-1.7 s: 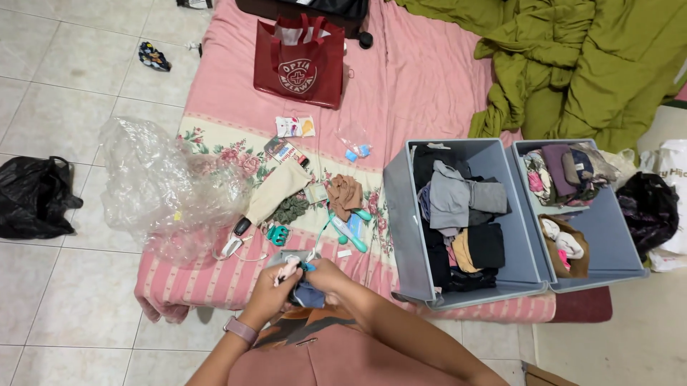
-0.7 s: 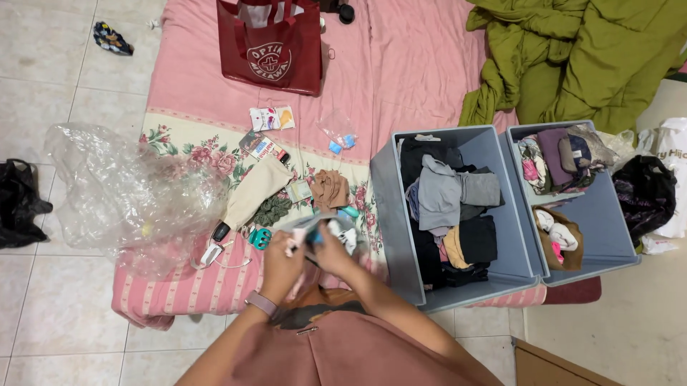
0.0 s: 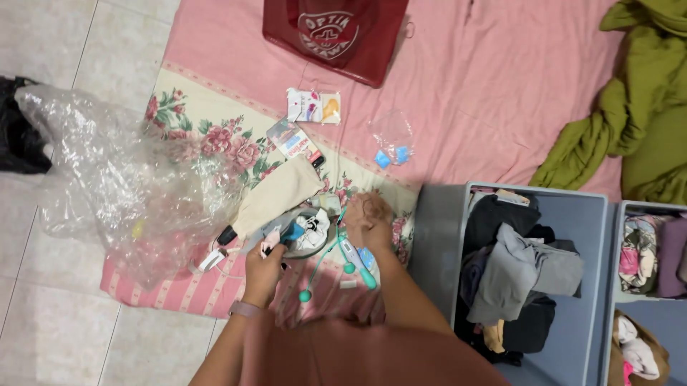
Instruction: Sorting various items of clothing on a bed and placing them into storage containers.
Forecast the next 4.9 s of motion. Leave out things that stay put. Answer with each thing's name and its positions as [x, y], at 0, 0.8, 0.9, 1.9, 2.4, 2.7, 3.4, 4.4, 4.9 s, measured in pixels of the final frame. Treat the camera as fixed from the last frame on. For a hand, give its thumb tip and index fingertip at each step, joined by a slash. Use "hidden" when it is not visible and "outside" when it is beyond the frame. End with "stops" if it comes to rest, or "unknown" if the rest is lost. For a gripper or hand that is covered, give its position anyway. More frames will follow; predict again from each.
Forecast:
grey translucent zip pouch: [301, 233] [259, 315] [236, 356] outside outside [288, 384] [288, 351] [318, 353] [313, 360]
tan crumpled garment: [367, 211] [291, 307] [279, 323] outside outside outside [291, 351] [322, 343] [322, 353]
small pale pink sock: [270, 240] [242, 316] [220, 347] [275, 376] outside [251, 353] [265, 376] outside outside
small black sock: hidden hidden hidden hidden hidden [246, 363] hidden outside outside
left hand: [281, 245]/[281, 246] [265, 323]/[277, 312] [244, 350]/[260, 332] outside outside [266, 365]/[263, 352] outside/[263, 373] outside outside
right hand: [362, 224]/[364, 205] [294, 331]/[291, 321] [307, 335]/[302, 321] outside outside [325, 385]/[316, 366] [307, 375]/[307, 343] [354, 333]/[358, 332] [325, 353]/[341, 343]

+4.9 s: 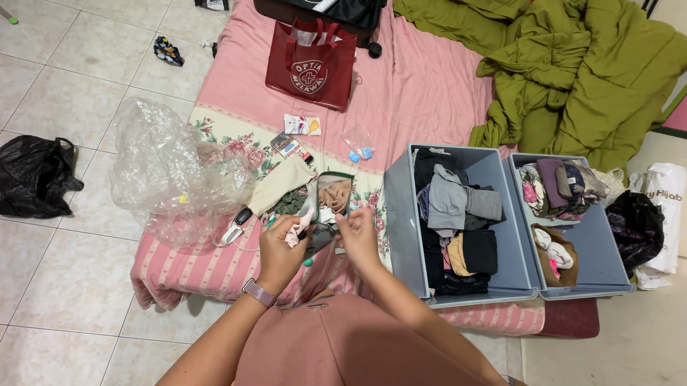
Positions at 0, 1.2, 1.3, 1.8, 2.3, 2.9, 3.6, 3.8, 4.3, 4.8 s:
grey translucent zip pouch: [331, 208] [300, 214] [305, 214] [380, 261] [530, 316] [556, 270] [507, 265] [508, 266] [506, 243] [497, 168]
small pale pink sock: [297, 229] [222, 187] [228, 180] [348, 198] [469, 253] [451, 250] hidden hidden hidden hidden
small black sock: [303, 234] [227, 202] [233, 195] [346, 210] [471, 265] hidden hidden hidden hidden hidden
left hand: [311, 231]/[304, 224] [249, 190]/[246, 190] [256, 187]/[255, 184] [364, 212]/[362, 211] [483, 269]/[479, 254] [452, 248]/[448, 257] [463, 274]/[455, 257] [486, 264]/[481, 258] [477, 222]/[475, 232] [471, 168]/[474, 163]
right hand: [337, 219]/[346, 219] [357, 223]/[361, 213] [364, 227]/[367, 220] [396, 289]/[405, 257] [548, 344]/[552, 330] [583, 293]/[583, 279] [536, 262]/[525, 254] [536, 260]/[525, 253] [530, 244]/[522, 230] [519, 174]/[527, 171]

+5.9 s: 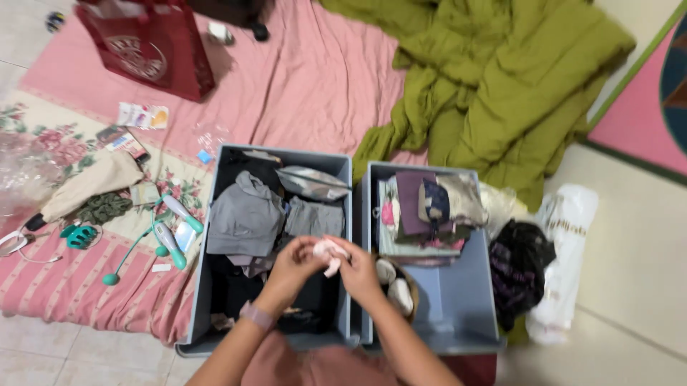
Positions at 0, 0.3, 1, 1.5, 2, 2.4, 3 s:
small pale pink sock: [330, 254] [302, 273] outside outside outside outside outside
left hand: [324, 258]/[322, 245] [282, 281]/[288, 283] outside outside outside unknown
right hand: [333, 256]/[325, 239] [309, 268]/[299, 262] outside outside outside unknown

